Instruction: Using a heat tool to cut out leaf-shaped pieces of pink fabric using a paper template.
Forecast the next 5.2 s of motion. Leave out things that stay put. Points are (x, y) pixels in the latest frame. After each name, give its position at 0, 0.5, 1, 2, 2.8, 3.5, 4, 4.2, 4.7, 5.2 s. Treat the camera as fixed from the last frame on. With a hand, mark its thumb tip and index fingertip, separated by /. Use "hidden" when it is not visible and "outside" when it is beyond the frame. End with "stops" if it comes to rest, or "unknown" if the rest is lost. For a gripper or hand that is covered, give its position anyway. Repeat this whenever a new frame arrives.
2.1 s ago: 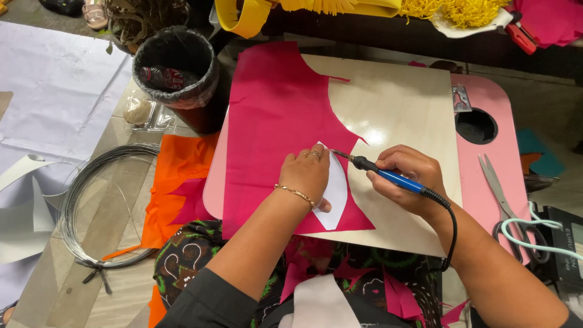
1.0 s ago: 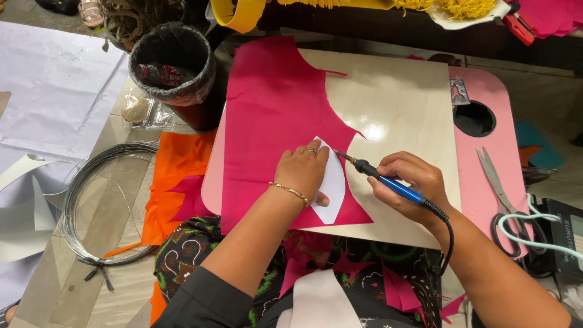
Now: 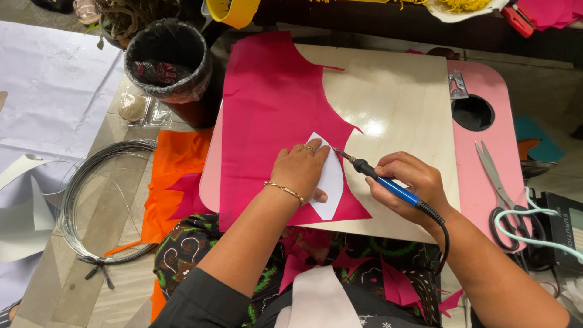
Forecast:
blue soldering iron: (384, 182) (383, 188) (383, 191) (382, 198) (378, 205) (378, 209) (376, 216) (376, 218) (385, 225) (403, 218)
left hand: (323, 200)/(326, 149) (322, 200)/(326, 151) (323, 200)/(328, 153) (322, 199)/(328, 154) (322, 199)/(331, 158) (325, 209)/(332, 160) (325, 209)/(331, 160) (325, 209)/(332, 160) (324, 212)/(331, 160) (330, 205)/(332, 159)
right hand: (368, 179)/(375, 174) (367, 184)/(375, 180) (368, 186)/(376, 185) (368, 192)/(376, 191) (368, 199)/(375, 199) (368, 201)/(375, 205) (366, 208)/(373, 211) (367, 210)/(373, 212) (373, 215)/(382, 218) (391, 206)/(401, 210)

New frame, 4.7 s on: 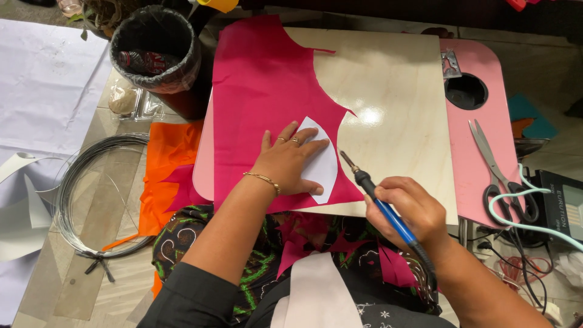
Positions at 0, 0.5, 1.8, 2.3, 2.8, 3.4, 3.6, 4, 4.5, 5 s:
blue soldering iron: (380, 204) (397, 197) (400, 187) (412, 178) (414, 164) (390, 185) (390, 190) (384, 190) stops
left hand: (319, 195)/(324, 144) (325, 189)/(326, 142) (322, 186)/(326, 142) (323, 180)/(326, 138) (323, 173)/(327, 132) (325, 185)/(327, 136) stops
right hand: (368, 195)/(376, 197) (385, 185)/(395, 188) (382, 176)/(399, 179) (392, 170)/(408, 170) (395, 159)/(411, 158) (374, 177)/(391, 178) (373, 181)/(390, 183) (370, 181)/(387, 184) (366, 180)/(382, 183) (365, 178)/(380, 184)

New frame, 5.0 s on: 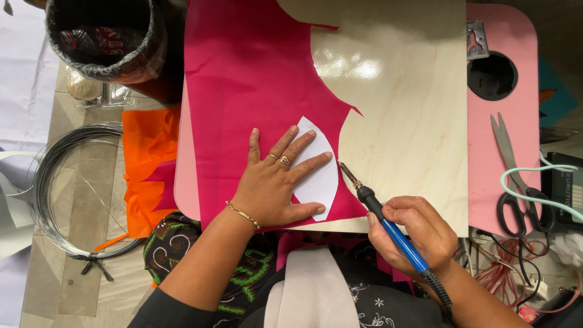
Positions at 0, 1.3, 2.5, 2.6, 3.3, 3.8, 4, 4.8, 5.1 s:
blue soldering iron: (389, 226) (376, 234) (374, 251) (373, 252) (372, 261) (371, 268) (370, 269) (366, 282) (364, 283)
right hand: (371, 211)/(389, 219) (362, 217)/(370, 222) (360, 234)/(369, 241) (359, 237)/(368, 244) (359, 244)/(369, 252) (357, 251)/(366, 257) (357, 254)/(365, 259) (352, 264)/(368, 271) (350, 266)/(367, 274)

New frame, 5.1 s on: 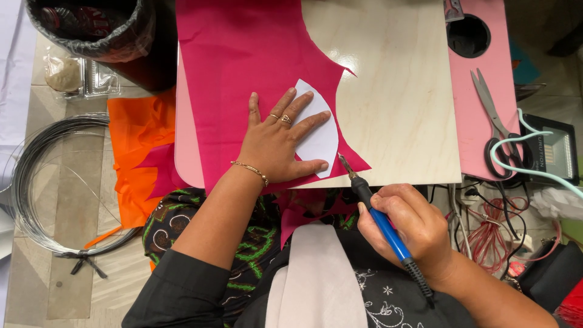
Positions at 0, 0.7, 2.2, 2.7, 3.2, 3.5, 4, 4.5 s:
blue soldering iron: (377, 215) (374, 223) (372, 240) (370, 245) (371, 249) (383, 256) (387, 149) (405, 127)
right hand: (362, 202)/(379, 205) (360, 210)/(377, 213) (357, 230)/(375, 231) (357, 235)/(373, 235) (358, 239)/(374, 240) (366, 246)/(383, 242) (353, 154)/(377, 136) (368, 140)/(394, 115)

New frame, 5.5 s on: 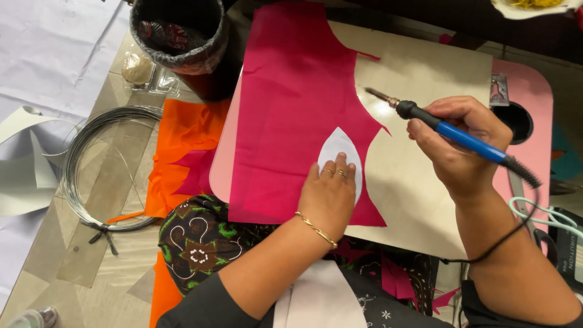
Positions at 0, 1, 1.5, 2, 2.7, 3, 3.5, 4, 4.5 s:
blue soldering iron: (445, 128) (357, 128) (354, 130) (350, 135) (348, 135) (348, 134) (349, 129) (351, 125) (354, 122)
left hand: (345, 191)/(351, 164) (350, 206)/(348, 177) (355, 205)/(339, 179) (353, 211)/(349, 191) (356, 201)/(341, 180) (354, 206)/(352, 190) (354, 198)/(353, 179) stops
right hand: (410, 120)/(430, 117) (338, 145)/(344, 146) (336, 147)/(339, 148) (332, 150)/(338, 150) (331, 151)/(335, 150) (329, 152)/(337, 148) (331, 143)/(336, 144) (331, 140)/(337, 141) (336, 137)/(339, 137)

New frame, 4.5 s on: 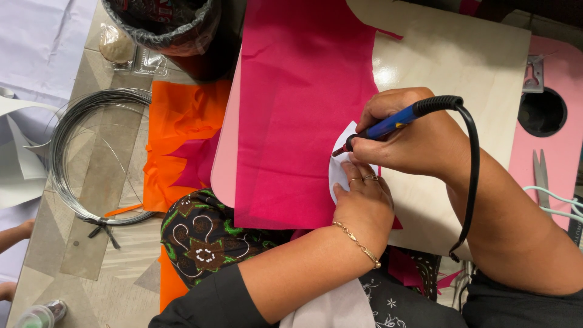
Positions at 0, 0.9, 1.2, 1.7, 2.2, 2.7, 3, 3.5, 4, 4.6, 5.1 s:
blue soldering iron: (383, 127) (390, 118) (392, 116) (395, 112) (398, 108) (402, 105) (403, 103) (408, 99) (412, 96) (416, 91) (420, 87)
left hand: (373, 194)/(370, 175) (368, 189)/(367, 171) (367, 189)/(367, 167) (364, 188)/(366, 159) (361, 188)/(366, 155) (359, 186)/(366, 152) stops
right hand: (362, 143)/(365, 143) (366, 132)/(369, 134) (368, 128)/(372, 133) (370, 124)/(373, 127) (375, 122)/(377, 126) (378, 117)/(381, 122) (381, 116)/(382, 118) (384, 113)/(387, 116) (390, 109)/(393, 111) (393, 104)/(395, 105) (394, 102)/(397, 101)

